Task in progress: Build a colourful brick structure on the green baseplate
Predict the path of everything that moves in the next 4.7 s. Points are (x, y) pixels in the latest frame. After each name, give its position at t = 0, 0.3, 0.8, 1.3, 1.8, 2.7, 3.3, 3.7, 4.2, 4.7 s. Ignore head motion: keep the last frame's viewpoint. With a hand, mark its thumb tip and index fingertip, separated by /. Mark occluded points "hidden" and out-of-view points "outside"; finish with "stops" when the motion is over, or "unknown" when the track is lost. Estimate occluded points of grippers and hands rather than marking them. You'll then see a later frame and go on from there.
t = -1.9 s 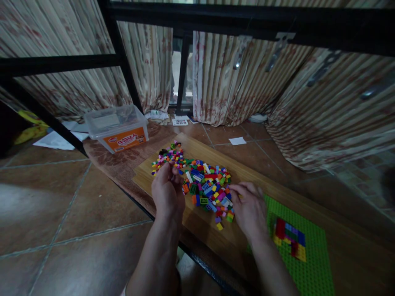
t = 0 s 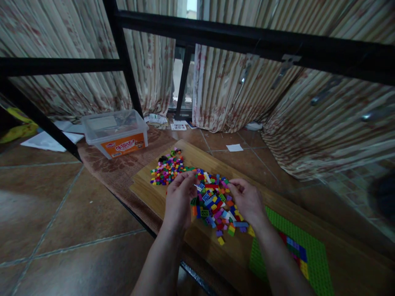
small pink brick: hidden (250, 210) (275, 236) (285, 240) hidden hidden (327, 271) hidden hidden hidden
small green brick: hidden (249, 209) (257, 220) (265, 230) hidden hidden hidden hidden hidden hidden
left hand: (198, 175)/(198, 176) (253, 214)/(251, 215) (269, 238)/(266, 245) (275, 238)/(269, 244) (242, 232)/(244, 240) (237, 227)/(237, 229) (235, 233)/(239, 230) (236, 234)/(243, 230) (248, 239)/(253, 237) (290, 287)/(293, 264)
right hand: (228, 184)/(226, 185) (249, 214)/(242, 211) (262, 230)/(254, 230) (271, 233)/(263, 233) (250, 238)/(245, 239) (261, 244)/(250, 233) (312, 264)/(304, 252) (305, 263)/(293, 243) (314, 264)/(308, 246) (304, 262)/(295, 242)

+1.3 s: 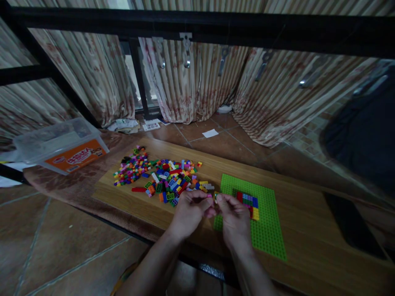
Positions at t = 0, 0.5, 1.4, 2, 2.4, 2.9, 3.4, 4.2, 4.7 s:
small pink brick: (209, 196) hidden hidden (255, 209) hidden hidden hidden hidden hidden
left hand: (218, 198)/(215, 205) (202, 204)/(204, 210) (200, 201)/(201, 203) (200, 207)/(204, 204) (201, 208)/(207, 203) (208, 208)/(213, 205) (244, 233)/(247, 216) stops
right hand: (218, 196)/(216, 199) (213, 207)/(210, 209) (220, 208)/(211, 202) (257, 210)/(253, 204) (254, 211)/(246, 199) (259, 209)/(256, 198) (253, 211)/(247, 198) (258, 206)/(261, 196) (252, 207)/(256, 195)

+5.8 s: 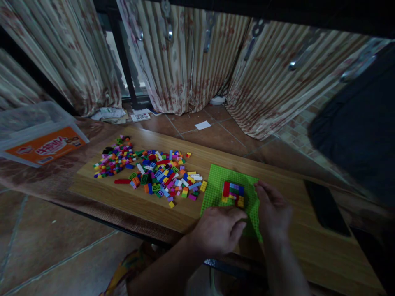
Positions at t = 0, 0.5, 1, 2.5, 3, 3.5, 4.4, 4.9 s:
magenta brick: (193, 197) (193, 197) hidden (246, 195) (234, 200) stops
left hand: (246, 226)/(249, 223) (251, 229)/(253, 230) (205, 186)/(210, 193) (224, 192)/(228, 194) (229, 206)/(235, 201) (232, 209)/(235, 201) stops

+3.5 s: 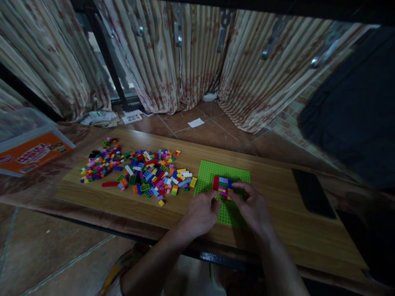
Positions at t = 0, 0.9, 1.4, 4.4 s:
left hand: (220, 202)/(224, 195) (221, 207)/(223, 196) (220, 205)/(222, 195) (177, 185)/(188, 179)
right hand: (230, 190)/(232, 186) (228, 192)/(229, 187) (231, 188)/(230, 186) (182, 182)/(183, 174)

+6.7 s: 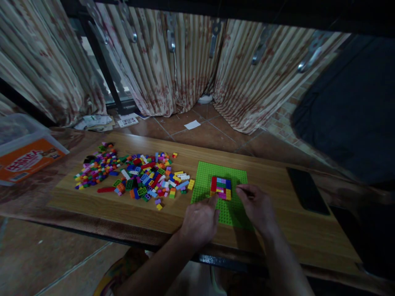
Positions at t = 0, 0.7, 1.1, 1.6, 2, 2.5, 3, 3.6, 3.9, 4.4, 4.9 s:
yellow rectangular brick: (191, 184) (191, 184) (191, 184) (191, 184) (191, 184) (191, 184) (191, 184) (190, 188) (188, 189) (186, 191) (184, 194)
left hand: (217, 211)/(219, 197) (218, 212)/(218, 196) (218, 213)/(218, 196) (219, 213)/(219, 196) (212, 201)/(215, 189) (147, 165)/(151, 165) (129, 169)/(131, 166) (118, 171)/(122, 167) (119, 171)/(123, 166) (127, 170)/(130, 166) (128, 170)/(132, 165)
right hand: (235, 189)/(235, 189) (223, 194)/(229, 186) (223, 193)/(229, 187) (228, 190)/(231, 188) (240, 183)/(239, 185) (224, 183)/(223, 183) (188, 198)/(185, 197) (189, 193)/(188, 183) (188, 194)/(187, 185) (184, 194)/(185, 184) (183, 198)/(183, 192)

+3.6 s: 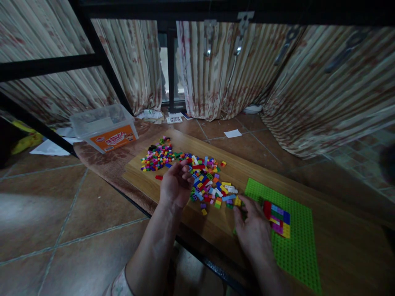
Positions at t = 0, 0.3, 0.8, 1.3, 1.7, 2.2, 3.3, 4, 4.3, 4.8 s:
yellow rectangular brick: (238, 201) (235, 203) (234, 204) (231, 206) (228, 207) hidden (226, 209) stops
small white brick: hidden hidden hidden hidden hidden hidden (227, 194) (232, 196) (234, 195) (243, 194)
left hand: (179, 165)/(186, 162) (180, 164)/(186, 162) (187, 166)/(192, 163) (188, 166)/(194, 163) (188, 166)/(193, 163) (188, 166)/(192, 164) (229, 188)/(227, 198) (238, 188)/(235, 199) (236, 188)/(235, 198) (231, 181)/(231, 187)
right hand: (238, 207)/(237, 196) (236, 208)/(235, 197) (233, 207)/(234, 196) (229, 210)/(229, 203) (230, 210)/(230, 205) (220, 199)/(221, 192) (227, 199)/(226, 190) (232, 202)/(229, 196) (234, 202)/(230, 194) (241, 199)/(240, 195)

